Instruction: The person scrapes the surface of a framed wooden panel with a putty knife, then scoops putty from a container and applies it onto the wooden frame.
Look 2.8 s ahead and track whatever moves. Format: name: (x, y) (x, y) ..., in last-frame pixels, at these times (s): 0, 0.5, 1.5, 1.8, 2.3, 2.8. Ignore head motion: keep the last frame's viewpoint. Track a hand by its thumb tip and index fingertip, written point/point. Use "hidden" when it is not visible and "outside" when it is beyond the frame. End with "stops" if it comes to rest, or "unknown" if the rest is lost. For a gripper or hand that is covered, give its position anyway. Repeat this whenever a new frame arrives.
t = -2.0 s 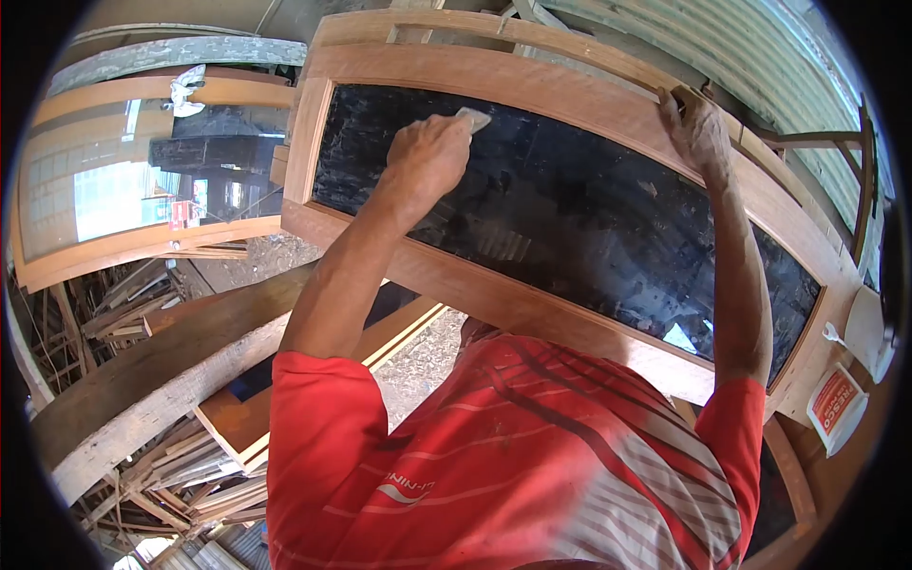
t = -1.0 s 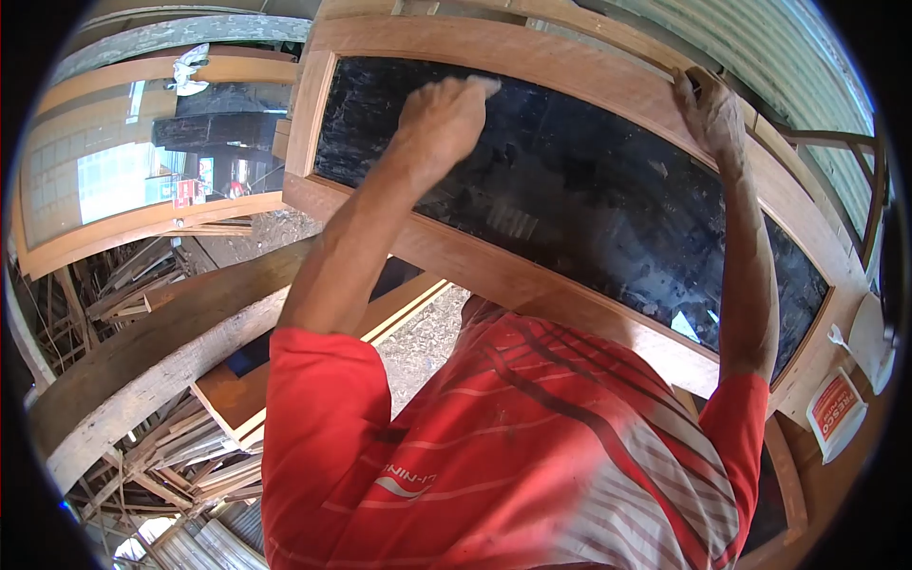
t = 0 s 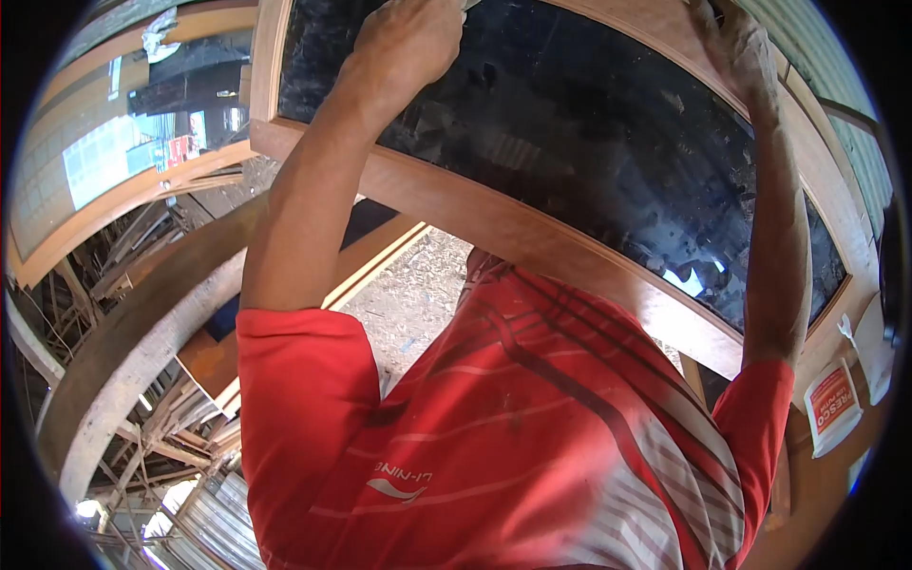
metal putty knife with dark handle: (466, 6) (454, 37) (456, 64) (506, 93) (478, 41) (563, 51)
left hand: (447, 19)/outside (445, 46)/(458, 24) (465, 96)/(452, 51) (502, 120)/(491, 75) (377, 20)/outside outside
right hand: outside/(707, 14) outside/(709, 13) (691, 44)/(696, 36) (515, 168)/(514, 122) (507, 119)/(484, 51) (520, 114)/(519, 50)

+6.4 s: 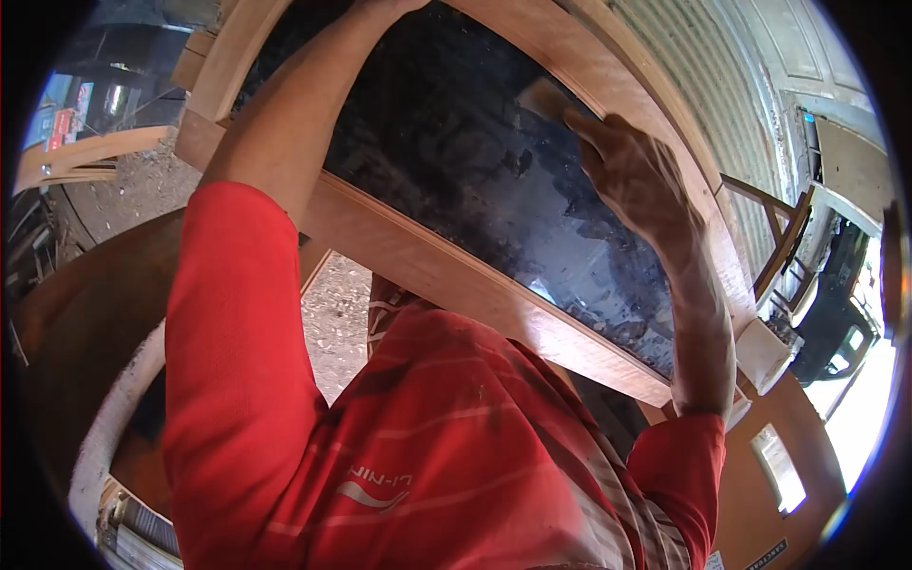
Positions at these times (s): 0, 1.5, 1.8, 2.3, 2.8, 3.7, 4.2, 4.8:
metal putty knife with dark handle: (559, 110) hidden (553, 139) (535, 131) (533, 105) (568, 153) (594, 212) (541, 186)

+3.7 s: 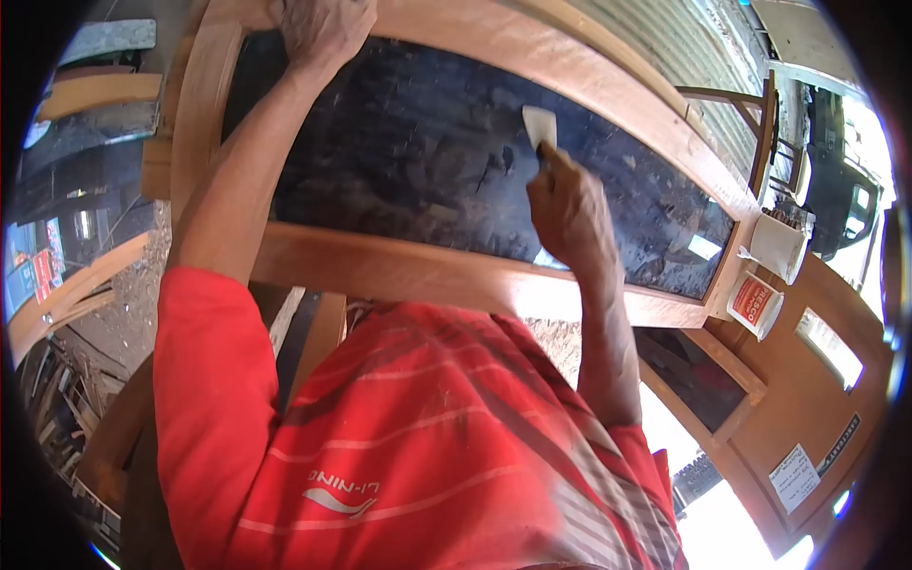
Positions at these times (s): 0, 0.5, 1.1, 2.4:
metal putty knife with dark handle: (543, 138) (583, 181) (529, 176) (628, 183)
right hand: (549, 169)/(549, 152) (594, 219)/(585, 183) (565, 215)/(544, 180) (648, 216)/(638, 192)

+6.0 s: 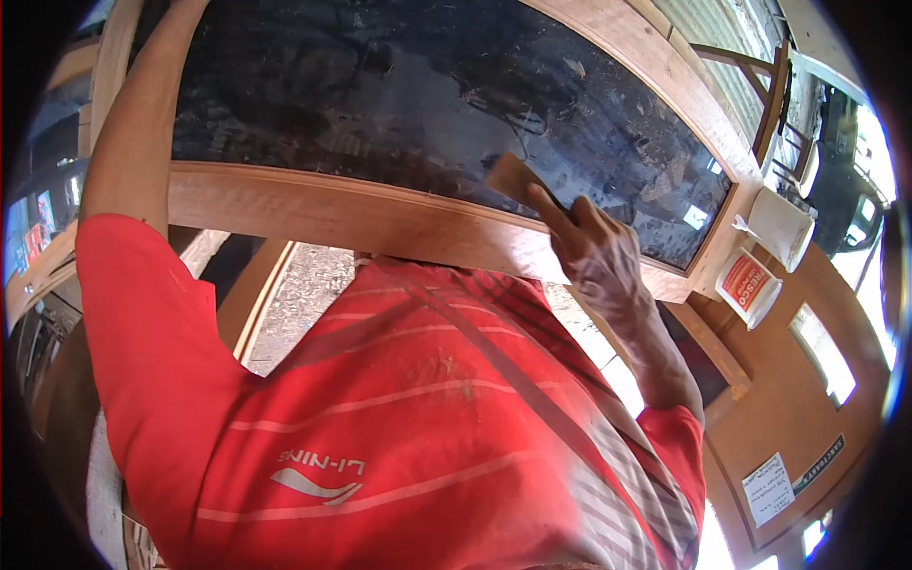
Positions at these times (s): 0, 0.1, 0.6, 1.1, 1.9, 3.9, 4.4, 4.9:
metal putty knife with dark handle: (527, 188) (524, 182) (613, 221) (626, 201) (610, 93) hidden hidden outside
right hand: (562, 225)/(535, 186) (555, 226)/(532, 180) (618, 257)/(621, 227) (634, 236)/(635, 207) (628, 129)/(621, 100) unknown

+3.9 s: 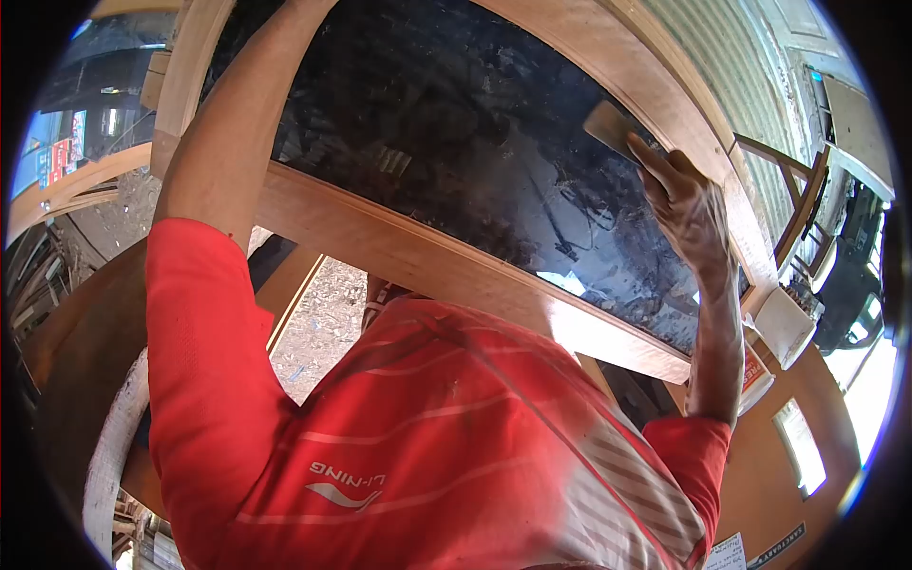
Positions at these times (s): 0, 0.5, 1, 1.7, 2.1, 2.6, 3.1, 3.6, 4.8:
metal putty knife with dark handle: hidden hidden (455, 24) (672, 261) (704, 346) (737, 322) (747, 312) (744, 310) (708, 351)

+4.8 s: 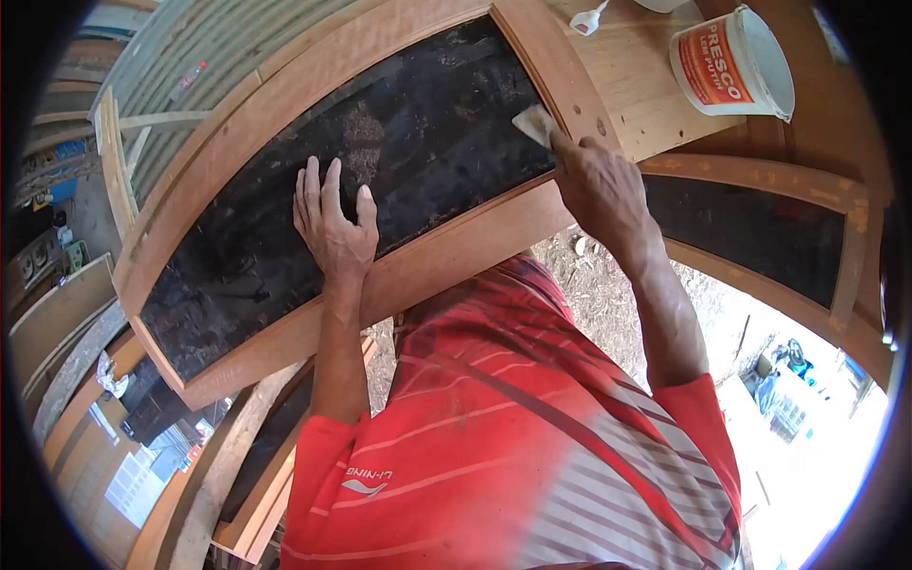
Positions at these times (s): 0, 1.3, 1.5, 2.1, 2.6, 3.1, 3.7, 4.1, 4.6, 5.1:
metal putty knife with dark handle: (543, 131) (478, 122) (446, 104) (478, 128) (479, 148) (513, 109) (510, 220) (547, 229) (422, 275) (625, 181)
left hand: (362, 189)/(336, 160) (347, 192)/(326, 171) (344, 194)/(326, 174) (343, 190)/(322, 169) (345, 190)/(325, 168) (340, 191)/(320, 169) (342, 191)/(297, 167) (309, 263)/(253, 236) (315, 310)/(284, 287) (494, 246)/(469, 199)
right hand: (566, 164)/(564, 148) (497, 129)/(493, 118) (479, 133)/(467, 116) (501, 143)/(493, 128) (513, 185)/(497, 153) (539, 136)/(531, 112) (541, 245)/(534, 214) (545, 269)/(549, 233) (472, 334)/(446, 300) (631, 212)/(630, 188)

